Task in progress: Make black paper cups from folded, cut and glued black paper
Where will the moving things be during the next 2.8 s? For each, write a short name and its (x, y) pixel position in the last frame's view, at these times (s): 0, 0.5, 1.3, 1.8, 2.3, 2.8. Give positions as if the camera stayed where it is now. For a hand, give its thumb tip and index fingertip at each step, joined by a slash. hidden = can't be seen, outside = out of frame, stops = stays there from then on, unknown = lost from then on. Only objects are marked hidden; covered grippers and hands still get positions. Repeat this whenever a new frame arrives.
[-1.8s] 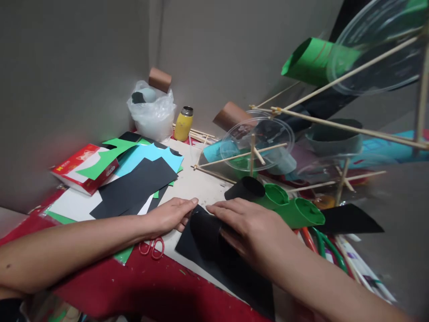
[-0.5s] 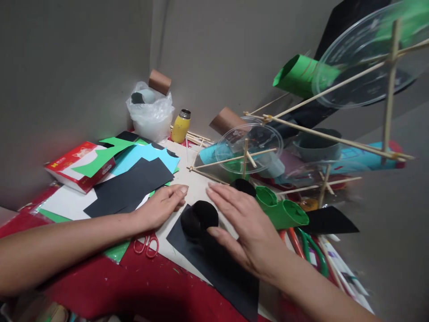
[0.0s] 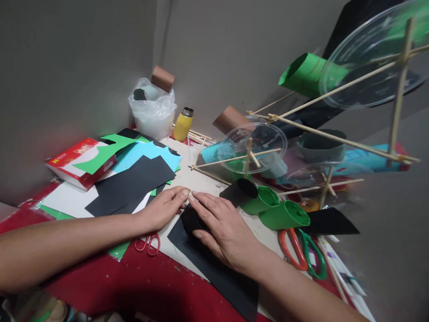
black paper cup: (194, 222) (201, 214) stops
left hand: (191, 191)/(196, 200) (195, 198)/(199, 179) outside/(368, 223) (275, 258)/(249, 242) (218, 227)/(253, 212) (214, 224)/(238, 213)
right hand: (195, 231)/(188, 200) (275, 257)/(270, 212) unknown

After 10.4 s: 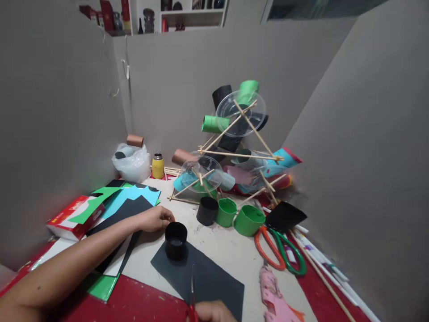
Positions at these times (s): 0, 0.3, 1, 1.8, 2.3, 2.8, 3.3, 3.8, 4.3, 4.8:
black paper cup: (176, 241) (176, 240) (172, 251) (175, 259) (172, 257) (171, 280) (169, 319) (156, 236) (169, 243) (175, 244)
black paper sheet: (200, 276) (199, 275) (198, 274) (204, 265) (204, 262) (199, 264) (193, 268) (169, 205) (174, 213) (172, 213)
small red scissors: hidden hidden (221, 282) (222, 282) (225, 275) (233, 272) (225, 286) (208, 293) (204, 302) (205, 297)
left hand: (169, 226)/(175, 227) (167, 232)/(174, 234) (160, 236)/(164, 243) (161, 256)/(165, 259) (161, 253)/(166, 254) unknown

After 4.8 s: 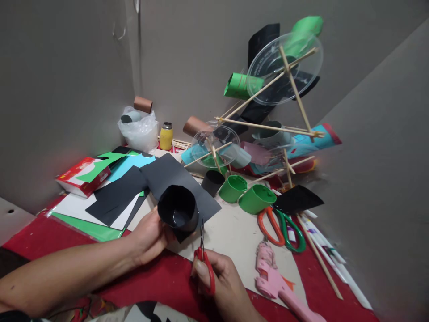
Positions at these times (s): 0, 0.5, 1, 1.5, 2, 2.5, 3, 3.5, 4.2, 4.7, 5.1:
black paper cup: (178, 209) (182, 213) (185, 216) (181, 217) (179, 225) (174, 228) (170, 231) (166, 236) (161, 243) (157, 252) (152, 260)
black paper sheet: (176, 182) (175, 182) (175, 185) (178, 184) (181, 187) (181, 186) (182, 185) (184, 191) (188, 198) (191, 199) (196, 210)
small red scissors: (203, 256) (208, 253) (210, 251) (209, 250) (209, 254) (208, 254) (205, 255) (205, 256) (205, 259) (201, 262) (199, 269)
left hand: (178, 206)/(177, 208) (182, 211)/(182, 212) (185, 218)/(177, 217) (186, 218)/(181, 220) (185, 217)/(183, 218) unknown
right hand: (192, 260)/(201, 279) (199, 257)/(203, 279) (200, 252)/(204, 276) (200, 253)/(205, 278) (201, 255)/(206, 281) (200, 259)/(209, 284) (198, 260)/(208, 288) (196, 263)/(210, 289) (201, 262)/(210, 303) (194, 271)/(208, 302) (190, 278)/(208, 305)

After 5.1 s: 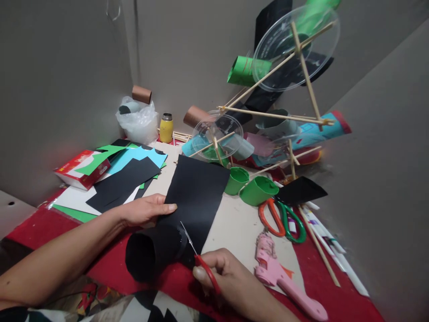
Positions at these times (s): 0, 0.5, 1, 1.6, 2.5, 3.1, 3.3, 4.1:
black paper cup: (151, 250) (171, 219) (197, 203) (193, 205) (180, 204) (174, 206) (176, 209) (182, 209)
black paper sheet: (196, 201) (205, 204) (220, 209) (219, 206) (211, 211) (205, 218) (211, 219) (218, 213)
small red scissors: (198, 259) (209, 239) (218, 233) (214, 236) (213, 239) (209, 241) stops
left hand: (180, 206)/(165, 219) (175, 191)/(182, 198) (180, 214)/(186, 200) (179, 199)/(183, 197) (175, 201)/(178, 199) (172, 202)/(174, 203) (174, 204)/(172, 208) (175, 209)/(168, 215)
right hand: (190, 268)/(207, 292) (202, 243)/(209, 272) (211, 233)/(212, 261) (204, 236)/(209, 264) (206, 242)/(217, 272) (208, 243)/(213, 281) (205, 244)/(209, 279) (203, 245)/(209, 275)

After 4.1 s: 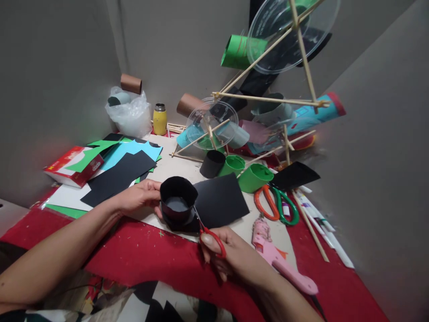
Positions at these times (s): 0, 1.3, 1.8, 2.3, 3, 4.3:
black paper cup: (178, 201) (171, 203) (169, 209) (173, 193) (175, 179) (169, 184)
black paper sheet: (214, 202) (211, 208) (214, 218) (219, 220) (219, 220) (196, 233)
small red scissors: (204, 231) (203, 231) (202, 236) (201, 237) (226, 211) (234, 225)
left hand: (171, 202)/(164, 208) (173, 203)/(173, 202) (171, 207)/(175, 204) unknown
right hand: (200, 234)/(207, 262) (196, 235)/(212, 263) (193, 240)/(213, 267) (191, 245)/(209, 266) (221, 211)/(219, 236) (224, 230)/(218, 246)

